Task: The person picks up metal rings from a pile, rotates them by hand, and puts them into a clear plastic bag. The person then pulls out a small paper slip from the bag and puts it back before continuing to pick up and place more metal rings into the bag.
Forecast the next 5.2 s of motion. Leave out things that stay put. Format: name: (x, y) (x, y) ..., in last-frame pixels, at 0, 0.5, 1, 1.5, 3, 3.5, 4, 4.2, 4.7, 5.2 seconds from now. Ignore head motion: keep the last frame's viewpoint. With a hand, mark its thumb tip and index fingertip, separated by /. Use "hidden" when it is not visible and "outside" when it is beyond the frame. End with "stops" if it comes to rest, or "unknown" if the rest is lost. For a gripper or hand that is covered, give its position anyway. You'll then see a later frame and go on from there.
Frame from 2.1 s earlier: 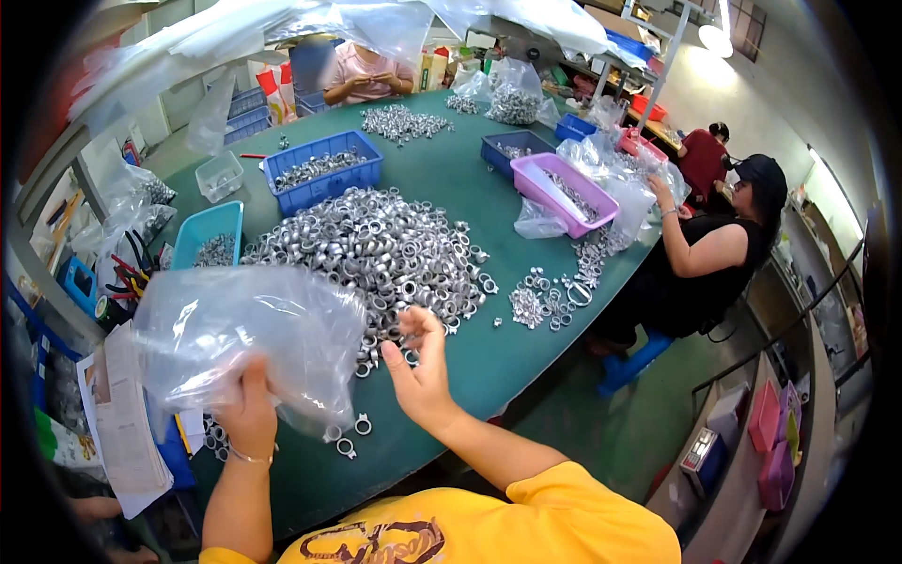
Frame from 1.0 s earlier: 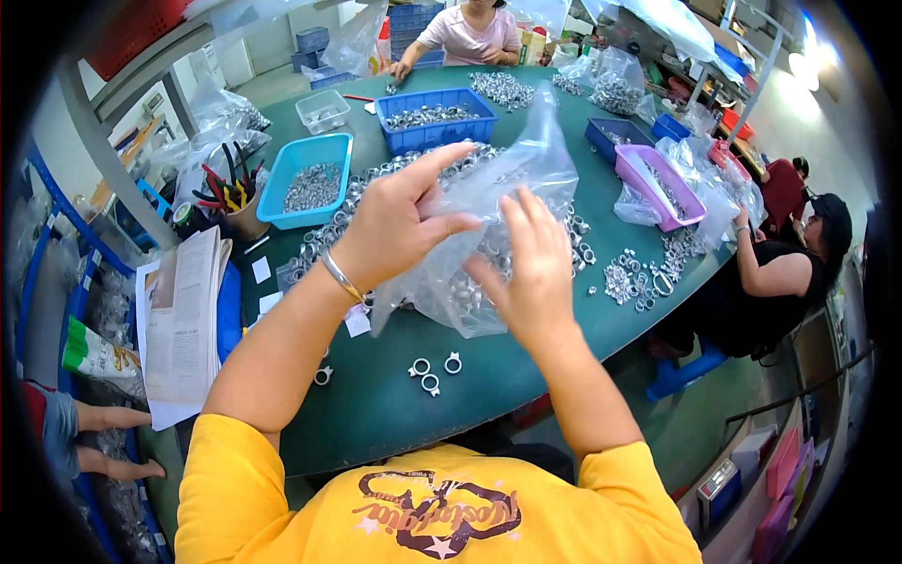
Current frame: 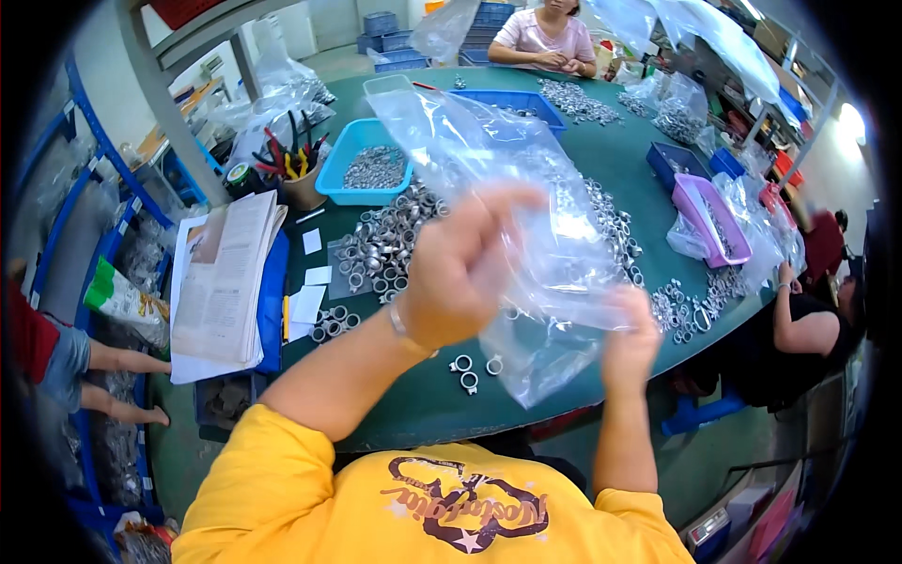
clear plastic bag: (514, 240) (504, 312) (590, 318) (624, 212) (648, 218) stops
left hand: (508, 250)/(518, 210) (411, 275)/(427, 269) (477, 324)/(483, 225) (563, 167)/(539, 92) (518, 287)/(519, 269) (337, 358)/(334, 341) (337, 376)/(316, 344) (342, 380)/(330, 354) (342, 379)/(343, 367) (343, 382)/(339, 375)
right hand: (613, 310)/(615, 300) (592, 435)/(589, 416) (690, 359)/(680, 347) (665, 277)/(665, 271) unknown

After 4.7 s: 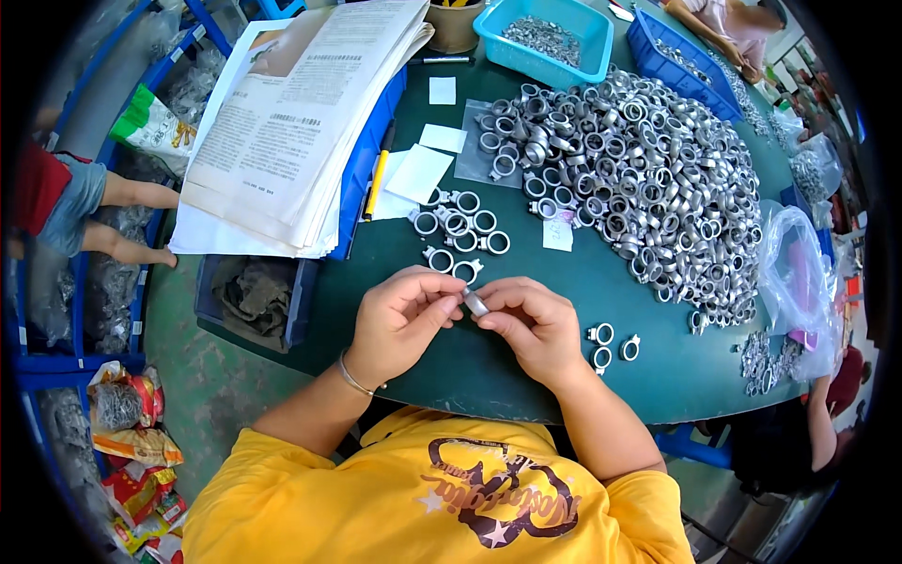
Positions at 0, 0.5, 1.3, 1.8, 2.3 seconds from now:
right hand: (482, 321)/(488, 308) (480, 324)/(499, 298) (485, 316)/(487, 299) (483, 316)/(485, 300) (484, 319)/(501, 280)

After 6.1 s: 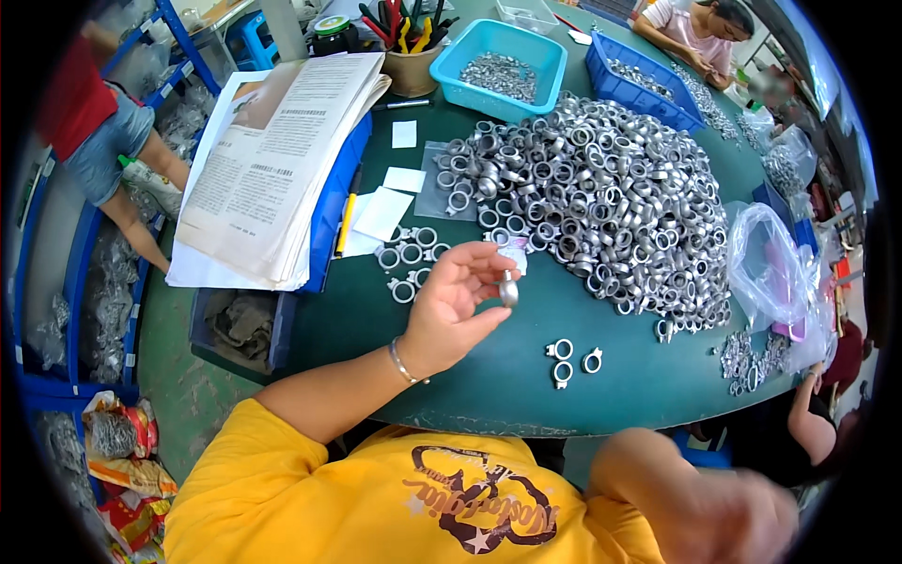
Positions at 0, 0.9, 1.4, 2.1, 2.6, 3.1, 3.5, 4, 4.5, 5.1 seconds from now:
silver metal ring: (509, 290) (502, 286) (505, 293) (510, 292) (485, 315) (483, 316) (440, 296) (430, 294) (430, 294) hidden
silver metal ring: hidden hidden hidden hidden hidden hidden hidden (502, 238) (466, 204) (506, 287)
left hand: (509, 317)/(500, 248) (489, 306)/(486, 288) (496, 311)/(493, 298) (497, 309)/(498, 296) (458, 271)/(444, 250) (403, 225)/(380, 197) (395, 214)/(374, 189) (416, 219)/(394, 197) (416, 218)/(395, 197) (493, 294)/(495, 277)

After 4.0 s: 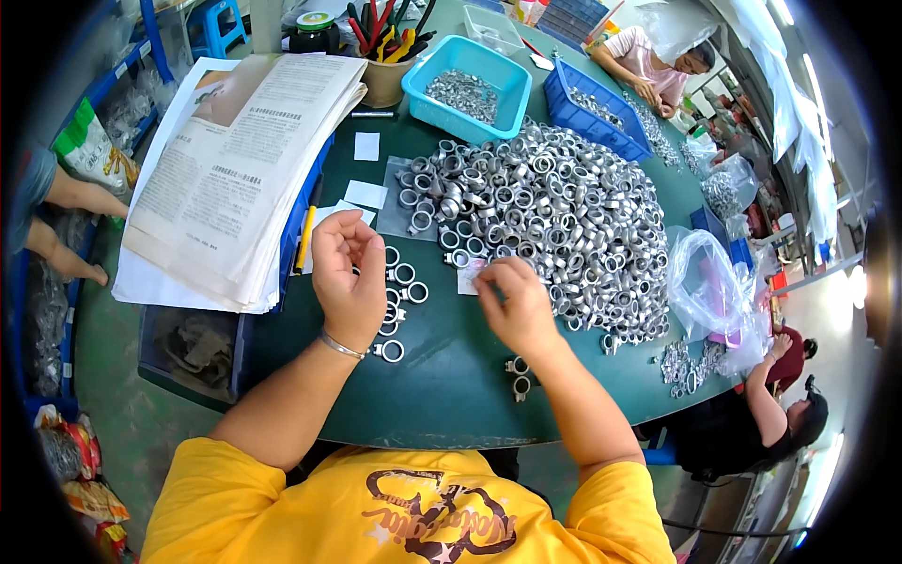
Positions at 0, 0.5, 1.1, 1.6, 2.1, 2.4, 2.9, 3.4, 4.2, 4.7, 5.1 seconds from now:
silver metal ring: (459, 258) (424, 223) (468, 308) (471, 317) (469, 314) (470, 317) (470, 317) (469, 319) (502, 357) (561, 400) (556, 401)
left hand: (380, 239)/(359, 215) (380, 237)/(360, 214) (455, 314)/(459, 299) (456, 329)/(454, 303) (452, 320)/(452, 300) (454, 324)/(455, 304) (459, 327)/(461, 293) (460, 330)/(464, 300) (485, 353)/(490, 339) (547, 398)/(556, 387) (554, 389)/(556, 382)
right hand: (480, 281)/(486, 278) (427, 227)/(431, 211) (471, 315)/(492, 297) (472, 335)/(490, 319) (471, 329)/(484, 304) (474, 331)/(482, 312) (470, 336)/(484, 319) (470, 335)/(488, 308) (513, 367)/(522, 345) (563, 411)/(574, 396) (562, 418)/(577, 414)

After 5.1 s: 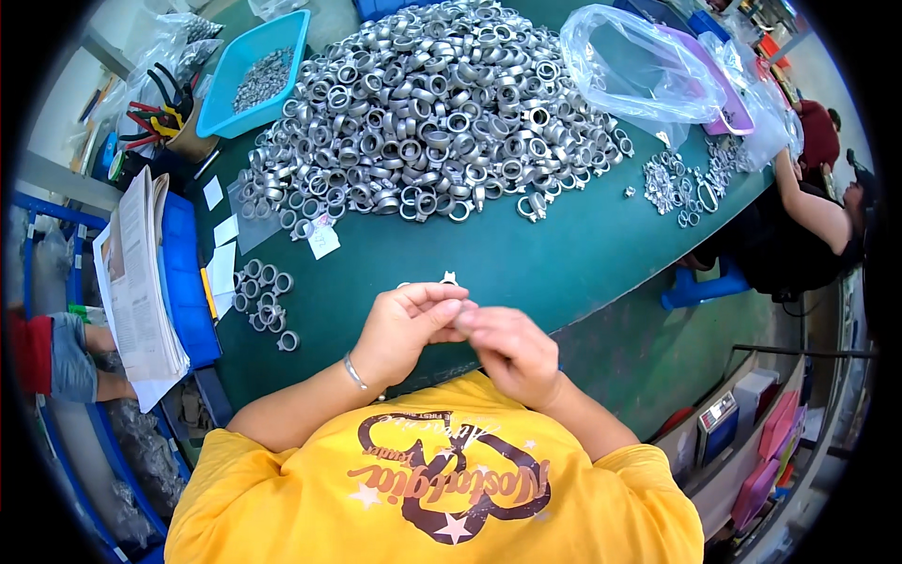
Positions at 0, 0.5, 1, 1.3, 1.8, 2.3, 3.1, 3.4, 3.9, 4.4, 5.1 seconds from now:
silver metal ring: (464, 316) (452, 303) (440, 289) (435, 301) (432, 307) (431, 307) (428, 300) (427, 302) (428, 302) (428, 304) hidden
silver metal ring: hidden (540, 205) (486, 282) (483, 288) (483, 293) (479, 294) (474, 295) (474, 298) (474, 300) (473, 300) (482, 299)
left hand: (453, 305)/(463, 291) (436, 280)/(446, 276) (475, 300)/(474, 282) (476, 315)/(471, 302) (468, 309)/(473, 299) (466, 307)/(470, 299) (461, 299)/(459, 289) (461, 303)/(461, 292) (462, 305)/(463, 291) (459, 301)/(463, 291) (463, 298)/(472, 292)
right hand: (477, 335)/(482, 328) (535, 216)/(545, 209) (489, 294)/(493, 287) (501, 289)/(499, 261) (482, 313)/(504, 273) (478, 311)/(499, 277) (478, 307)/(484, 288) (478, 310)/(484, 293) (479, 310)/(484, 295) (479, 312)/(485, 295) (485, 315)/(512, 301)

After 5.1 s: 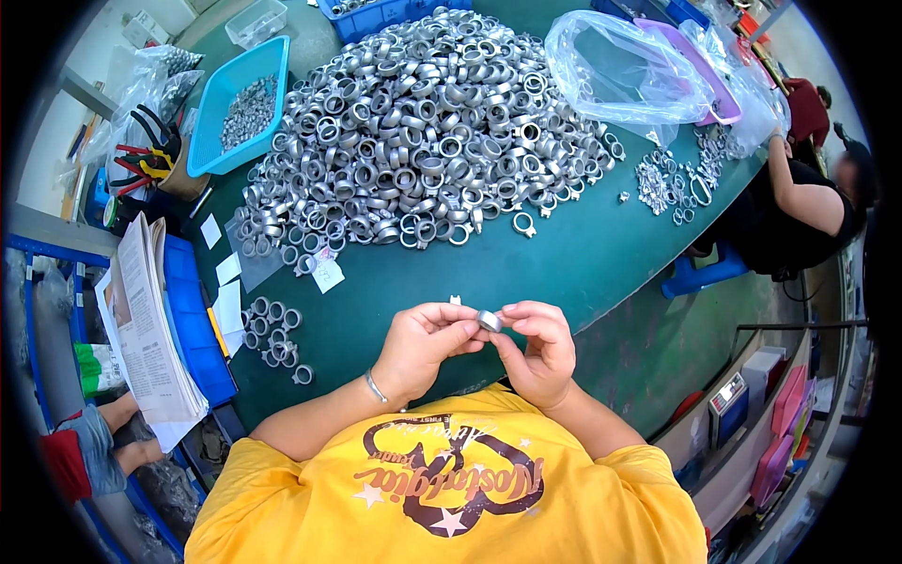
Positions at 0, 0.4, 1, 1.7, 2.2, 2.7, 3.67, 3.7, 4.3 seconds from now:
silver metal ring: hidden hidden (447, 330) (440, 304) (445, 315) (445, 322) (449, 326) (447, 325) (439, 341)
silver metal ring: (489, 321) (484, 321) (473, 320) (465, 315) hidden hidden (460, 320) (458, 318) (447, 328)
silver metal ring: (523, 223) (523, 223) (523, 223) (504, 277) (488, 298) (493, 305) (471, 314) (467, 314) (466, 306)
left hand: (470, 321)/(479, 315) (462, 315)/(478, 312) (454, 307)/(474, 302) (466, 296)/(472, 290) (479, 317)/(484, 310) (478, 319)/(486, 316) (484, 327)/(478, 308) (481, 324)/(477, 308) (441, 291)/(471, 308)
right hand: (493, 336)/(518, 323) (490, 334)/(501, 317) (507, 335)/(501, 341) (499, 294)/(522, 264) (490, 323)/(500, 271) (491, 323)/(500, 284) (489, 317)/(479, 310) (487, 317)/(479, 307) (474, 324)/(500, 283)

